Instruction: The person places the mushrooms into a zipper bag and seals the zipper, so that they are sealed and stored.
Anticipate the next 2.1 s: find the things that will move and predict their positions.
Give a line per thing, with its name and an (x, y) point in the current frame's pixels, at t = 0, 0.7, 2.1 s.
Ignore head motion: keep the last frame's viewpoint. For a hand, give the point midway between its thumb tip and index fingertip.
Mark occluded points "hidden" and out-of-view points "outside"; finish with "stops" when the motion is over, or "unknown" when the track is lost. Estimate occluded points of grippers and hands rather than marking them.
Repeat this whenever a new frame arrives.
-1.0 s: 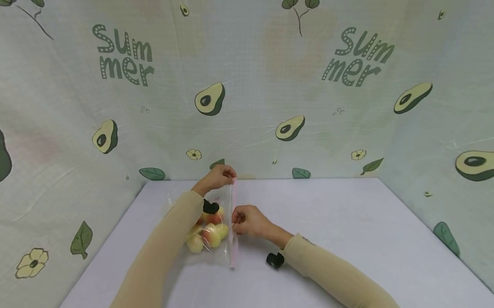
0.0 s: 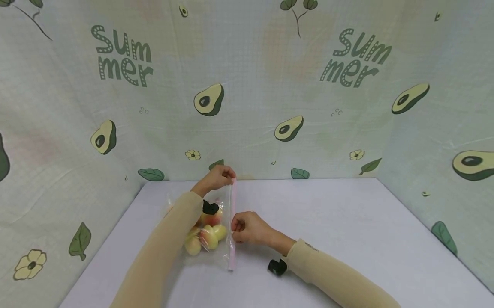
right hand: (235, 237) (235, 246) (235, 258)

